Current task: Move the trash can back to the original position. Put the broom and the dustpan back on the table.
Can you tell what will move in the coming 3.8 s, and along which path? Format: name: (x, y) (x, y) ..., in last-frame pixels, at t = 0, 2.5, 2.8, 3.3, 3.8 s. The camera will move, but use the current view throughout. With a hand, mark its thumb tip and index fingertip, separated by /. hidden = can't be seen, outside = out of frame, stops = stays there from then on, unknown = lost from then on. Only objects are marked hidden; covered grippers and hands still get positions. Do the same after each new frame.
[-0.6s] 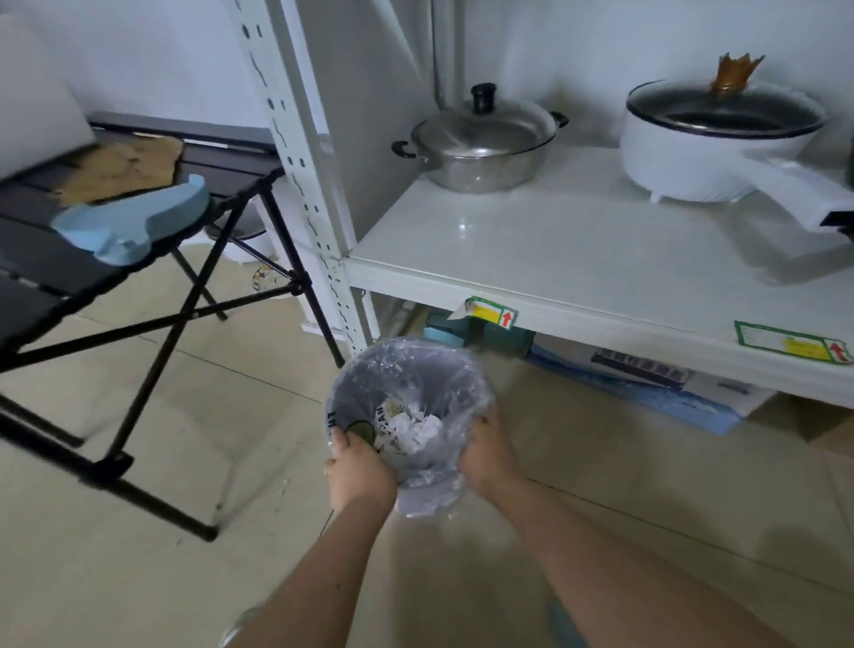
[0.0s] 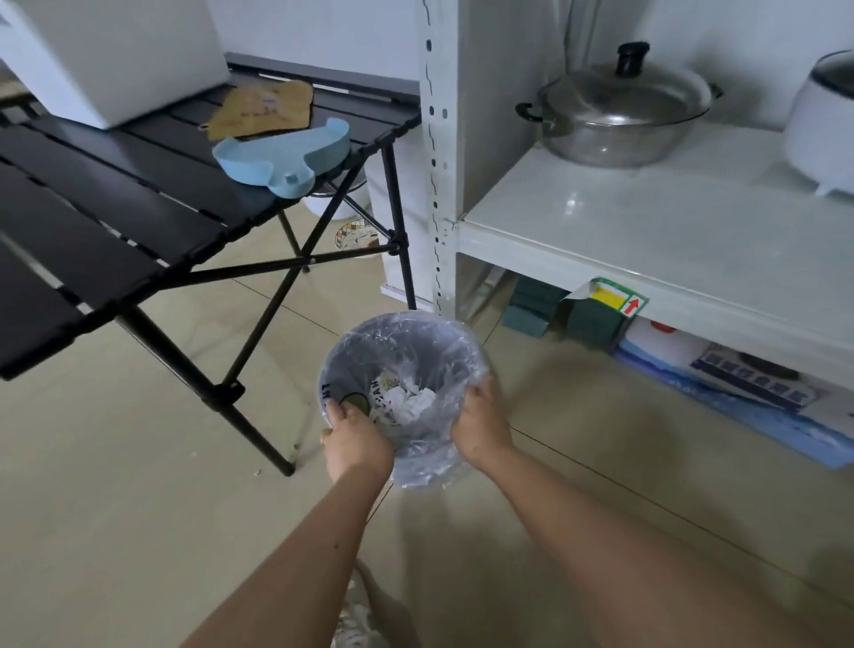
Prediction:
small trash can with plastic liner: (404, 394) (379, 385) stops
blue hand broom with yellow bristles: hidden (594, 545) (563, 526) (562, 513) (605, 424)
left hand: (353, 440)/(339, 409) (520, 422)/(493, 379) (517, 423)/(494, 378) (515, 427)/(492, 380) (529, 431)/(498, 425)
right hand: (465, 418)/(469, 382) (571, 574)/(593, 545) (562, 570)/(586, 541) (552, 550)/(579, 527) (545, 468)/(570, 452)

